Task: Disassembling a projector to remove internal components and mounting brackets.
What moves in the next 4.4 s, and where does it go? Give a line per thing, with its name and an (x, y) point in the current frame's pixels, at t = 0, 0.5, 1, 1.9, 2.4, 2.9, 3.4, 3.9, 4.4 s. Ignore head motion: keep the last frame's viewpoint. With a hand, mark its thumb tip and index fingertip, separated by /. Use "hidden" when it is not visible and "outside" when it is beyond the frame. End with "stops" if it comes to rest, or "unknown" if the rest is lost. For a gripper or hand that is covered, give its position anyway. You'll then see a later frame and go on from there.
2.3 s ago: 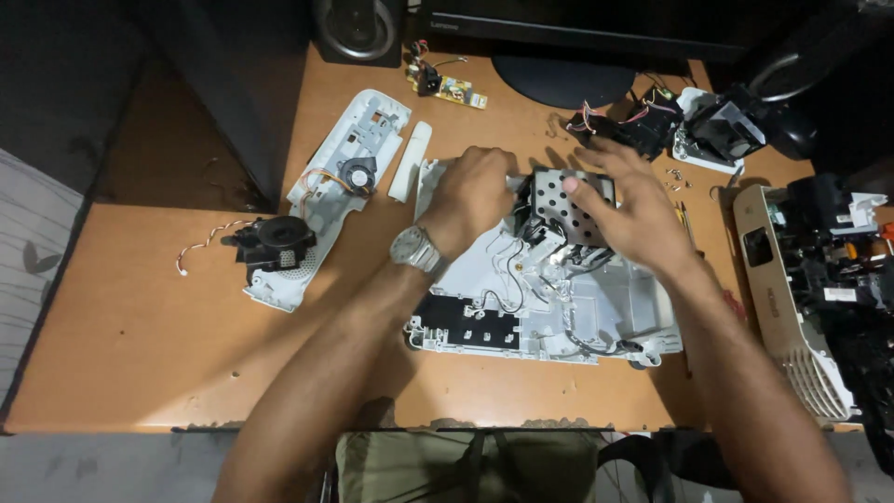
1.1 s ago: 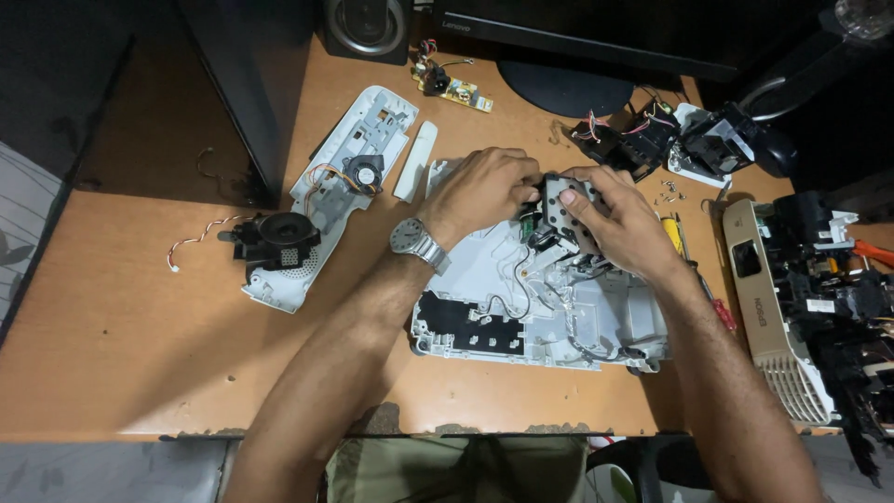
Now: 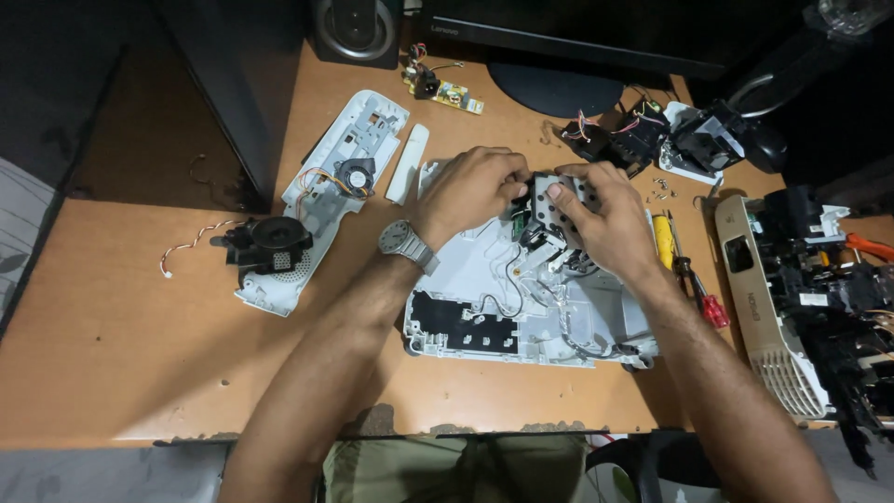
left hand: (516, 185)/(521, 189) (521, 204)/(550, 148) (548, 255)/(567, 165) (557, 259)/(563, 174) (558, 263)/(563, 172) (570, 261)/(566, 172) stops
right hand: (553, 190)/(559, 175) (553, 189)/(566, 173) (584, 182)/(577, 179) (576, 236)/(581, 178) (575, 239)/(584, 176) (593, 209)/(603, 166) (603, 284)/(620, 199) (594, 278)/(603, 200) (602, 271)/(602, 201)

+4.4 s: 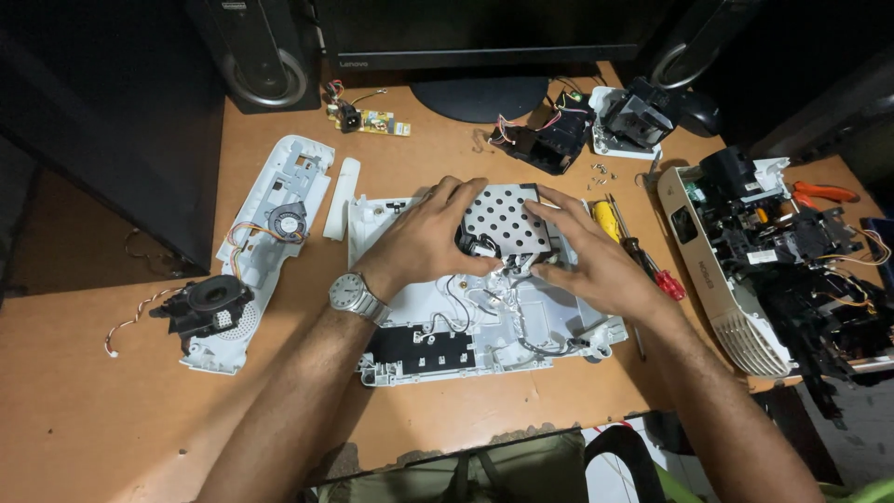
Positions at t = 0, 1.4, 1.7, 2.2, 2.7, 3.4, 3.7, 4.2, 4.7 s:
perforated metal power supply module: (503, 221) (502, 221) (505, 221) (509, 223) (508, 224) (565, 244) (571, 253) (569, 253) (559, 235)
white projector bottom casing: (483, 286) (483, 286) (483, 286) (483, 286) (482, 288) (501, 263) (506, 267) (519, 271) (513, 268)
left hand: (498, 264)/(485, 180) (499, 265)/(487, 180) (497, 268)/(483, 167) (503, 205)/(457, 166) (522, 238)/(455, 207) (561, 273)/(497, 168) (560, 285)/(503, 168) (584, 278)/(505, 163) (568, 255)/(487, 170)
right hand: (540, 270)/(526, 203) (515, 227)/(517, 172) (564, 199)/(587, 161) (577, 242)/(600, 215) (585, 240)/(578, 236) (647, 236)/(649, 211) (655, 240)/(654, 216) (626, 263)/(686, 168) (678, 226)/(670, 164)

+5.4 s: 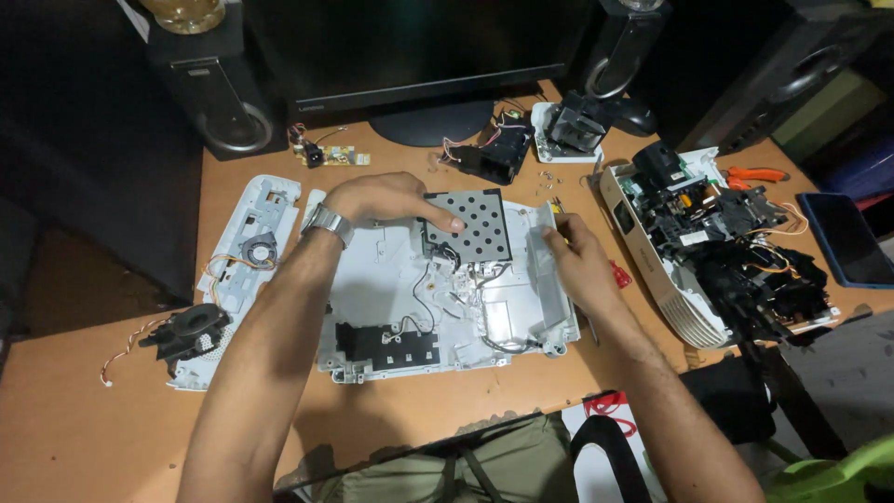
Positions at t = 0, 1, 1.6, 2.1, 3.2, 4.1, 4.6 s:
yellow-handled screwdriver: (556, 210) (556, 210) (564, 251) (604, 163) (544, 144) (466, 183) (459, 202)
small metal screw: hidden hidden hidden hidden (425, 201) (369, 244) (370, 248)
left hand: (464, 234)/(421, 207) (421, 209)/(410, 188) (372, 228)/(379, 219) (373, 243)/(378, 239) (380, 246)/(379, 229) (380, 243)/(383, 240) (383, 246)/(386, 245)
right hand: (541, 235)/(541, 226) (592, 221)/(593, 213) (567, 285)/(578, 283) (572, 168)/(565, 175) (493, 154)/(479, 177) (413, 204)/(403, 209) (410, 219)/(398, 224)

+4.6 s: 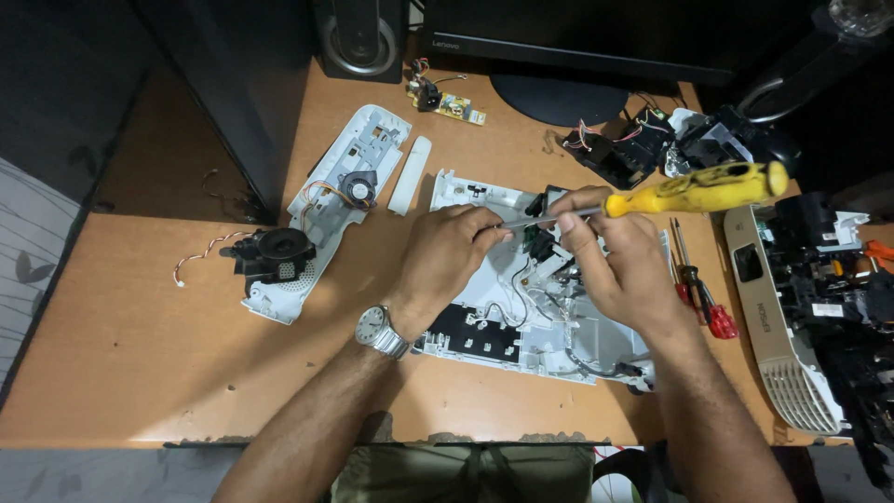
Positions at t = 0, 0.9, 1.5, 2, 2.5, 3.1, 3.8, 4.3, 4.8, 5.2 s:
yellow-handled screwdriver: (619, 205) (729, 223) (715, 250) (737, 248) (708, 242) (681, 268) (723, 252) (691, 253) (685, 254) (673, 256)
small metal screw: (497, 226) (589, 276) (587, 284) (572, 288) (556, 281) (551, 283) (578, 289) stops
left hand: (504, 226)/(502, 225) (535, 245)/(527, 216) (533, 240)/(524, 224) (556, 290)/(566, 270) (552, 286)/(556, 279) (552, 285)/(549, 279) (561, 272)/(559, 273) (556, 268)/(558, 270) stops
right hand: (570, 211)/(550, 212) (668, 243)/(660, 254) (667, 267)/(654, 266) (671, 253)/(658, 271) (646, 254)/(625, 266) (613, 274)/(604, 267) (662, 273)/(656, 260) (638, 263)/(634, 250) (635, 263)/(632, 254) (633, 268)/(627, 259)

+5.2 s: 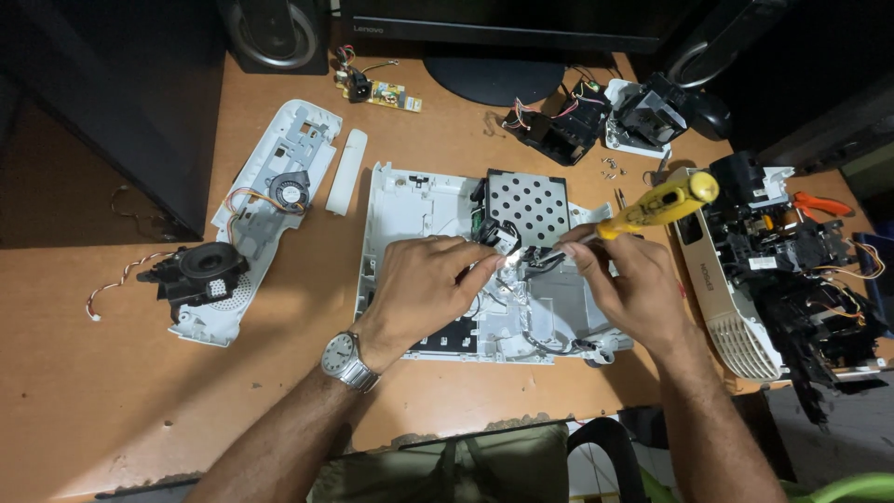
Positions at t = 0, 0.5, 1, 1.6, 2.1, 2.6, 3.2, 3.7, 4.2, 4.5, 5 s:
yellow-handled screwdriver: (610, 229) (591, 220) (600, 220) (606, 220) (591, 224) (729, 189) (711, 192) (716, 188) (734, 177) (711, 165) (655, 175)
small metal screw: hidden hidden hidden hidden hidden hidden (679, 181) (672, 175) (677, 155) (609, 156) (501, 177)
left hand: (495, 256)/(498, 260) (499, 252)/(503, 253) (665, 257)/(659, 171) (606, 184)/(604, 216) (586, 244)/(602, 216) (550, 220)/(557, 200) (540, 209)/(559, 204) (536, 208)/(556, 205) (523, 200)/(527, 195) (496, 185)/(502, 167) (493, 182)/(507, 167)
right hand: (575, 246)/(569, 237) (555, 239)/(575, 254) (551, 238)/(576, 246) (626, 205)/(605, 168) (608, 222)/(597, 207) (752, 152)/(840, 114) (741, 180)/(776, 179) (746, 174)/(784, 174) (779, 165)/(829, 173) (782, 134)/(856, 152) (729, 139)/(807, 150)

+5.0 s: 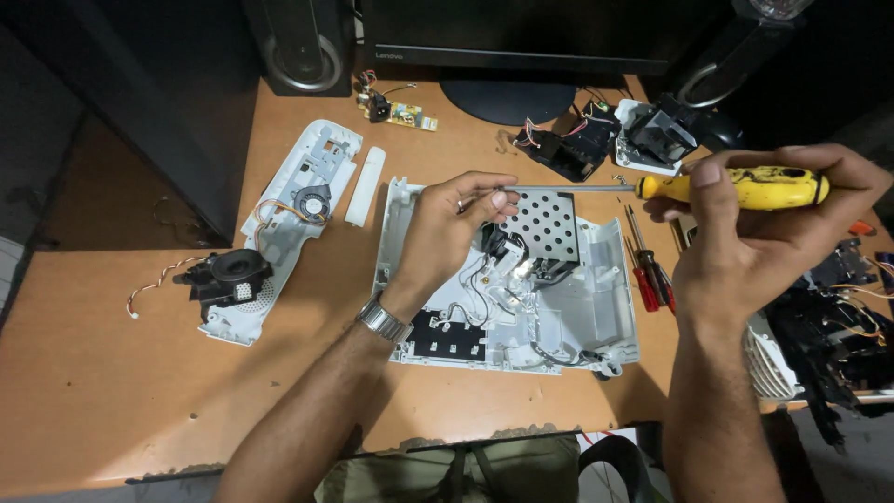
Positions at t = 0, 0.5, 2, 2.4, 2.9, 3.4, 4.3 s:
yellow-handled screwdriver: (650, 187) (673, 198) (704, 189) (695, 213) (641, 239) (635, 241) (607, 232)
small metal screw: (500, 187) (519, 207) (556, 237) hidden hidden hidden hidden
left hand: (502, 195)/(515, 181) (521, 215)/(529, 199) (545, 245)/(561, 226) (565, 257)/(580, 213) (543, 235)/(561, 219) (540, 234)/(556, 223) (550, 266)/(550, 247)
right hand: (717, 154)/(789, 164) (743, 160)/(824, 163) (635, 201)/(635, 199) (633, 227)/(638, 224) (601, 248)/(610, 250) (593, 249)/(602, 249) (563, 251)/(584, 253)

